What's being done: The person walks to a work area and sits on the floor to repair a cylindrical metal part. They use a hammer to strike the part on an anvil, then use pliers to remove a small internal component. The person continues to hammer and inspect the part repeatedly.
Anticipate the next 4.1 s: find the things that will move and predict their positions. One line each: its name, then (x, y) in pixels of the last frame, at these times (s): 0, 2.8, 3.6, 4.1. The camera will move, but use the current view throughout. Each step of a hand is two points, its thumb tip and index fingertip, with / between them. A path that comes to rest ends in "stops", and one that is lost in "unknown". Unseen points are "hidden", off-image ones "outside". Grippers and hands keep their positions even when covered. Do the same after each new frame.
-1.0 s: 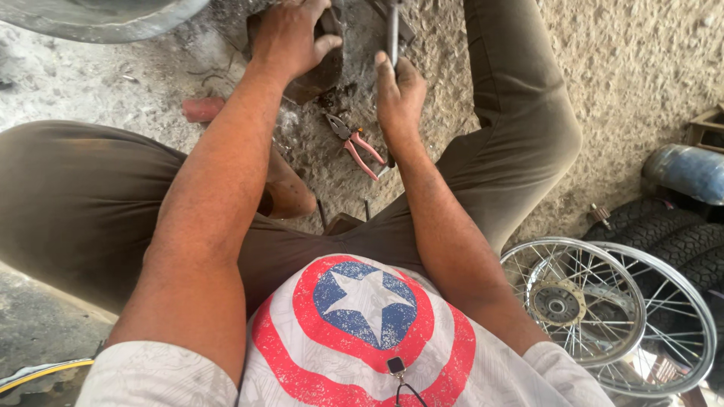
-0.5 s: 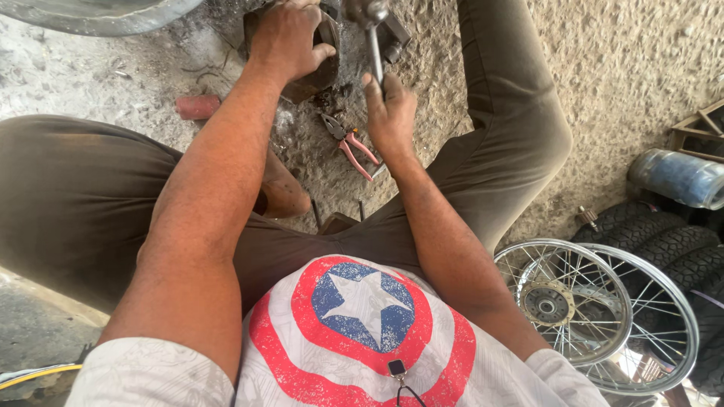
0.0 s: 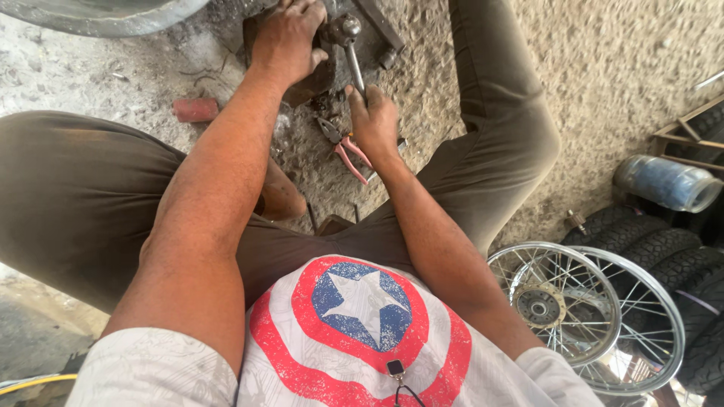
ball-peen hammer with metal handle: (356, 74) (359, 75) (369, 81) (366, 90)
left hand: (334, 54)/(325, 9) (340, 53)/(329, 14) (348, 54)/(334, 17) (347, 54)/(335, 22)

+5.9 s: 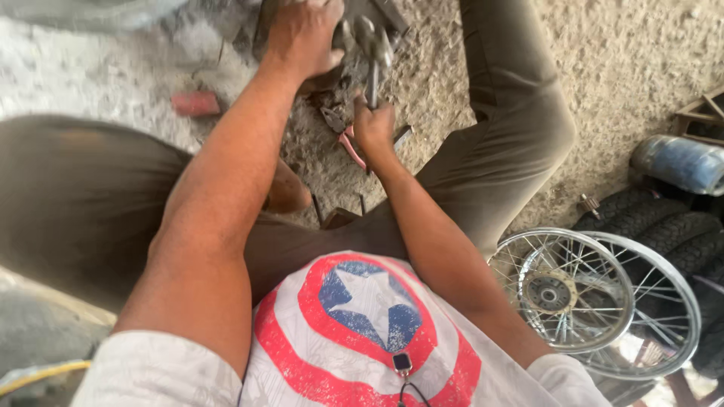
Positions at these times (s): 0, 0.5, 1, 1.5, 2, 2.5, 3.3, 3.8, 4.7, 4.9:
ball-peen hammer with metal handle: (372, 81) (394, 72) (378, 70) (359, 59) (435, 63) (381, 75) (488, 42) (417, 68) (491, 42) (563, 120)
right hand: (354, 87)/(358, 110) (370, 70)/(371, 89) (355, 77)/(355, 100) (343, 63)/(337, 85) (393, 69)/(394, 96) (358, 79)/(356, 97) (432, 42)/(424, 66) (390, 64)/(395, 94) (456, 17)/(435, 52) (497, 44)/(472, 59)

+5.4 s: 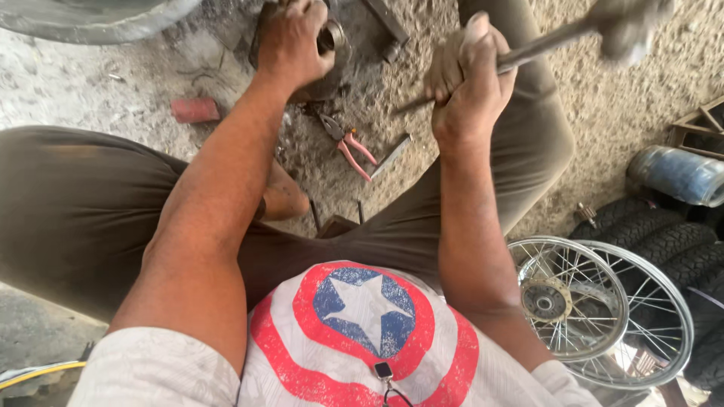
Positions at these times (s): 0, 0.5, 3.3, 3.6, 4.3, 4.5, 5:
ball-peen hammer with metal handle: (532, 51) (469, 50) (390, 89) (390, 89) (390, 89) (390, 89) (395, 61)
small cylindrical metal part: hidden hidden hidden hidden (387, 66) (364, 37) (307, 38)
right hand: (481, 38)/(468, 78) (427, 51)/(425, 72) (345, 112)/(340, 102) (396, 41)/(409, 29) (384, 76)/(396, 63) (396, 47)/(400, 41) (378, 70)/(391, 63)

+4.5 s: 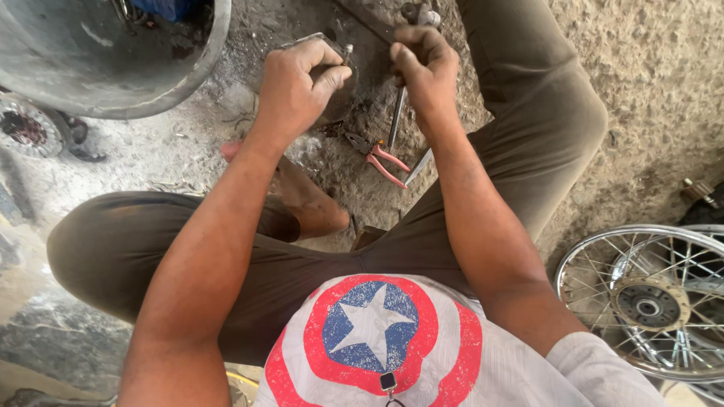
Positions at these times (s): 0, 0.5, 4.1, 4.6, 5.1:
ball-peen hammer with metal handle: (402, 96) (410, 66) (368, 70) (377, 62) (359, 83)
small cylindrical metal part: (346, 54) (313, 67) hidden hidden hidden
left hand: (348, 70)/(339, 64) (325, 63)/(313, 57) (313, 49)/(304, 49) unknown
right hand: (393, 54)/(396, 47) (394, 78)/(407, 69) (360, 77)/(367, 80) (362, 72)/(368, 84) (353, 86)/(364, 96)

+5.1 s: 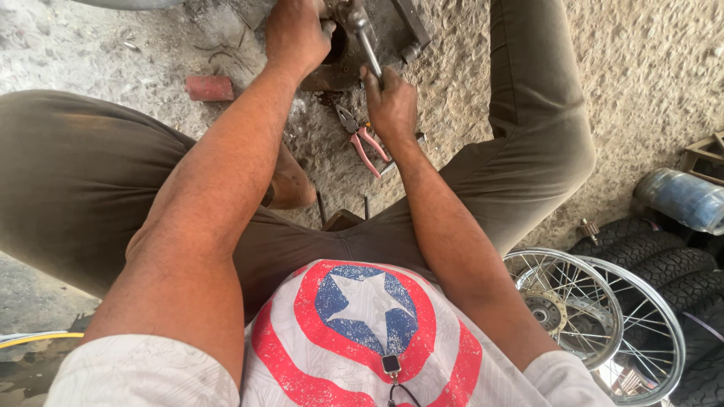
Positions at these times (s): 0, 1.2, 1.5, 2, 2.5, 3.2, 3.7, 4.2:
ball-peen hammer with metal handle: (371, 59) (389, 43) (369, 56) (372, 60) (371, 57) (381, 59) (378, 59) (372, 60)
right hand: (366, 60)/(370, 74) (379, 48)/(381, 69) (366, 66)/(373, 83) (367, 64)/(369, 80) (366, 65)/(369, 79) (369, 61)/(371, 76) (369, 63)/(373, 80) (368, 68)/(372, 82)

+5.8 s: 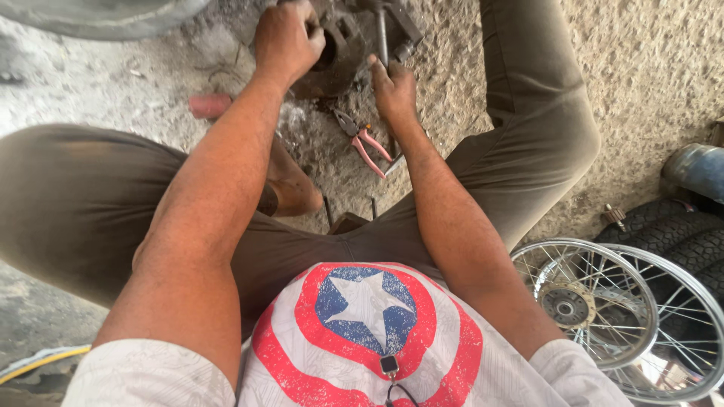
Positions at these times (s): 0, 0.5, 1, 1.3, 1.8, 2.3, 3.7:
ball-peen hammer with metal handle: (384, 51) (407, 87) (407, 87) (407, 87) (407, 87) (407, 87) (362, 58)
small cylindrical metal part: hidden (364, 41) (376, 45) (373, 40) (370, 38) (338, 37) hidden
right hand: (365, 54)/(371, 69) (371, 32)/(370, 36) (379, 26)/(371, 42) (378, 20)/(366, 41) (376, 30)/(370, 48) (383, 40)/(390, 48) (351, 44)/(352, 45)

